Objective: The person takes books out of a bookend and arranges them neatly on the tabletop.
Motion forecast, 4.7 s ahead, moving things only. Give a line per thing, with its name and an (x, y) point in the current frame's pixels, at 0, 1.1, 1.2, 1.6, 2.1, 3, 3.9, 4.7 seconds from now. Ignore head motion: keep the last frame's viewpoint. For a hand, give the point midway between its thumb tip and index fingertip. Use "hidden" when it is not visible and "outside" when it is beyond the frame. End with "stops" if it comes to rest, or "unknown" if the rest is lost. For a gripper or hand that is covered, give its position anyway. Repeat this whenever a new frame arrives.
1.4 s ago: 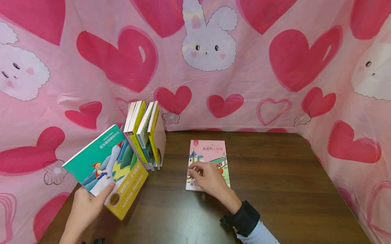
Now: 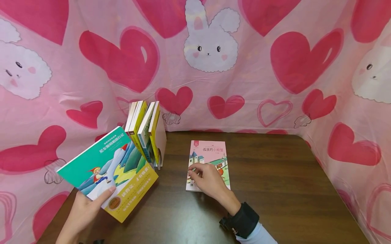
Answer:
teal and yellow illustrated book: (113, 174) (127, 173) (129, 173) (134, 172) (139, 174) (153, 160) (164, 157) (171, 157)
left hand: (108, 179) (121, 177) (123, 176) (128, 176) (130, 176) (135, 165) (140, 166) (148, 166)
right hand: (187, 174) (175, 179) (174, 178) (171, 177) (169, 175) (180, 167) (189, 159) (196, 160)

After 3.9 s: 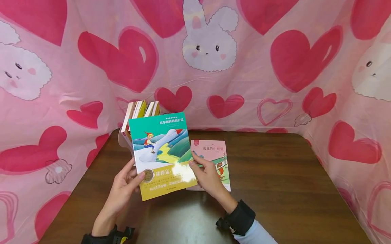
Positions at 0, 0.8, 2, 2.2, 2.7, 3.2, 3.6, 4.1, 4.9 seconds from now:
teal and yellow illustrated book: (164, 157) (171, 157) (187, 149) (190, 149) (193, 149) (195, 150) (199, 151) (201, 153) (206, 158)
left hand: (140, 166) (147, 165) (165, 155) (168, 153) (171, 152) (172, 152) (176, 152) (181, 155) (186, 159)
right hand: (189, 158) (195, 159) (210, 153) (212, 153) (214, 153) (216, 155) (219, 156) (222, 158) (226, 164)

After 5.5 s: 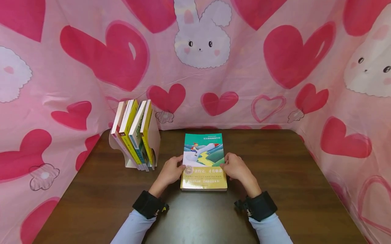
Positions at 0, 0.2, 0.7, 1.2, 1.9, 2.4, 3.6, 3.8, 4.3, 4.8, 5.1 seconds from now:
left hand: (185, 162) (185, 164) (186, 165) (185, 166) (185, 168) stops

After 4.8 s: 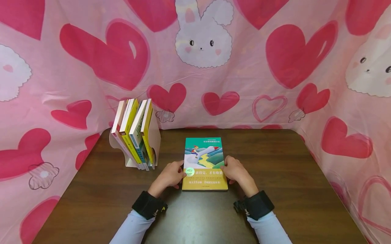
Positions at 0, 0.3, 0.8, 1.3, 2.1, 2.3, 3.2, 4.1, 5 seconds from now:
left hand: (185, 170) (185, 170) (185, 170) (185, 172) (174, 161) (168, 160) (125, 155) (125, 148) (125, 149)
right hand: (223, 170) (223, 169) (223, 168) (219, 161) (194, 160) (188, 161) (185, 163) stops

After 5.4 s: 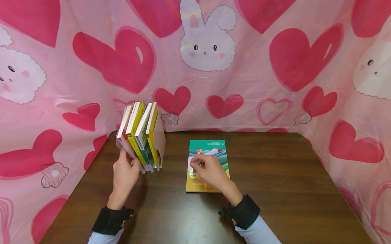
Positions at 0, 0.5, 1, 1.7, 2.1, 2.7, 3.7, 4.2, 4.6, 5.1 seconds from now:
pink storybook with cartoon people: (125, 138) (124, 140) (127, 141) (126, 146) (126, 146) (126, 148) (125, 151) (125, 153) (124, 154) (123, 156)
left hand: (131, 152) (131, 153) (134, 154) (133, 157) (134, 156) (133, 158) (129, 160) (128, 162) (127, 163) (125, 166)

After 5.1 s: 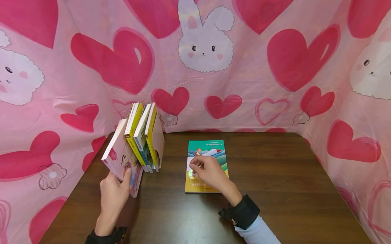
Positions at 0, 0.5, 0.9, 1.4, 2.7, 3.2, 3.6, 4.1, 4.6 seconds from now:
pink storybook with cartoon people: (122, 157) (121, 160) (120, 162) (120, 167) (118, 179) (120, 179) (125, 179) (132, 180) (141, 182)
left hand: (124, 167) (121, 171) (120, 174) (119, 180) (117, 192) (119, 192) (124, 190) (130, 188) (136, 188)
right hand: (189, 169) (189, 169) (189, 169) (189, 169) (188, 170) (187, 171) (187, 171) (184, 172) (177, 176)

